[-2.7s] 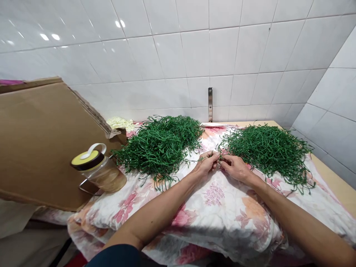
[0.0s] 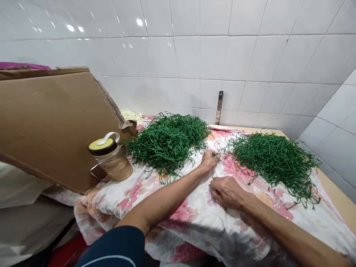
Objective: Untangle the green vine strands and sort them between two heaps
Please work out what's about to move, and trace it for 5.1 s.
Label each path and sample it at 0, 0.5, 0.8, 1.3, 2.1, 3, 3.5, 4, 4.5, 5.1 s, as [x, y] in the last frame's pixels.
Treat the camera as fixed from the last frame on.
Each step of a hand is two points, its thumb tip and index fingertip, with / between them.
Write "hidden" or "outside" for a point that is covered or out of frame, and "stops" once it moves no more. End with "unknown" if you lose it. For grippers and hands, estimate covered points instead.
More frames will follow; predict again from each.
right hand: [218, 182]/[219, 186] [230, 161]/[226, 161] [247, 150]/[246, 147] [238, 156]/[235, 152] [233, 158]/[235, 162] [243, 155]/[242, 158] [278, 142]/[278, 143] [238, 157]/[234, 157] [233, 163]/[230, 163] [234, 161]/[230, 157]

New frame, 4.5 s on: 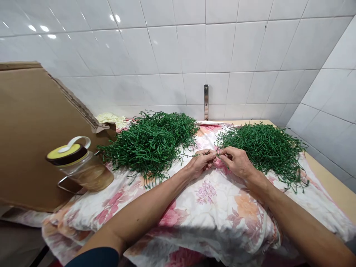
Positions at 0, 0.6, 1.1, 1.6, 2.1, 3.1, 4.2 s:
right hand: [221, 156]/[219, 157] [221, 154]/[217, 151] [221, 154]/[217, 152] [219, 155]/[222, 158] [216, 155]/[218, 158] [227, 146]/[227, 148] [215, 155]/[217, 159]

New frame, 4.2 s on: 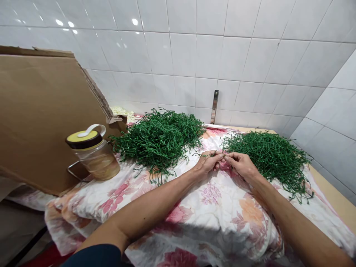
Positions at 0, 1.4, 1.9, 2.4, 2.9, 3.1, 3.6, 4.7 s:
small tangle of green vine strands: [219, 154] [218, 157] [218, 157] [219, 155] [220, 162] [221, 163] [224, 164] [220, 155]

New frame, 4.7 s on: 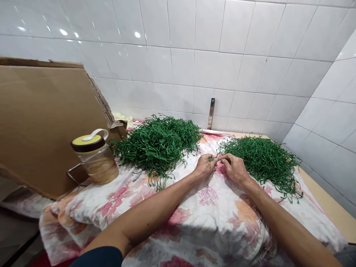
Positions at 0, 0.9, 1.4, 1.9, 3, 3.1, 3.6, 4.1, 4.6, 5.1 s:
small tangle of green vine strands: [217, 159] [219, 168] [221, 166] [209, 161] [210, 161] [211, 161] [216, 160] [340, 143] hidden hidden
left hand: [223, 157]/[217, 161] [218, 159]/[219, 162] [221, 157]/[222, 159] [215, 149]/[213, 154] [223, 165]/[222, 161] [223, 164]/[222, 161] [230, 166]/[226, 164] [232, 168]/[227, 165] [207, 147]/[208, 142] [178, 134]/[179, 132]
right hand: [223, 159]/[220, 160] [219, 160]/[221, 166] [222, 159]/[223, 163] [235, 153]/[233, 153] [269, 144]/[266, 136] [260, 142]/[258, 137] [228, 159]/[223, 160] [315, 130]/[304, 132] [228, 153]/[228, 152] [220, 163]/[218, 163]

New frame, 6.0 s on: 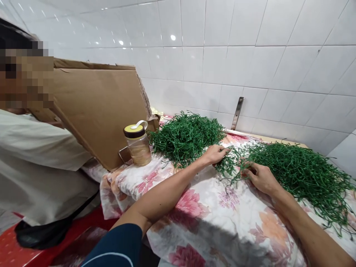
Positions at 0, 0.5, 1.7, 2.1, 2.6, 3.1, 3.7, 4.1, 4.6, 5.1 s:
large clump of green vine strands: [231, 166] [242, 175] [241, 159] [239, 165] [244, 165] [277, 159] [253, 167] [240, 171] [243, 168] [248, 164]
left hand: [232, 150]/[227, 158] [236, 156]/[231, 162] [237, 149]/[229, 155] [229, 156]/[230, 153] [227, 155]/[231, 143] [216, 145]/[218, 145] [211, 138]/[209, 137] [227, 140]/[227, 134] [237, 160]/[234, 163] [243, 160]/[237, 166]
right hand: [246, 169]/[242, 170] [250, 170]/[248, 169] [257, 156]/[249, 156] [256, 158]/[248, 152] [256, 162]/[256, 154] [287, 149]/[292, 145] [264, 156]/[263, 150] [250, 161]/[248, 157] [255, 157]/[254, 154] [265, 155]/[266, 150]

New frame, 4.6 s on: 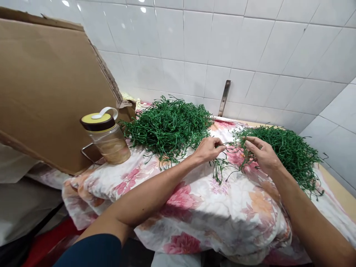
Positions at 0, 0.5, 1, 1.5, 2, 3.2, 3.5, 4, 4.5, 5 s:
large clump of green vine strands: [233, 154] [237, 151] [238, 152] [239, 150] [239, 149] [243, 144] [243, 142] [243, 142] [245, 142] [244, 145]
left hand: [226, 148]/[223, 150] [233, 147]/[227, 153] [220, 148]/[218, 149] [241, 155]/[235, 156] [239, 146]/[233, 151] [234, 157]/[234, 157] [235, 154]/[232, 155] [236, 154]/[235, 156] [237, 155]/[234, 156] [234, 154]/[234, 156]
right hand: [245, 142]/[242, 140] [253, 140]/[253, 135] [250, 141]/[251, 136] [245, 141]/[249, 135] [253, 138]/[258, 133] [255, 138]/[256, 133] [253, 139]/[254, 134] [253, 139]/[255, 134] stops

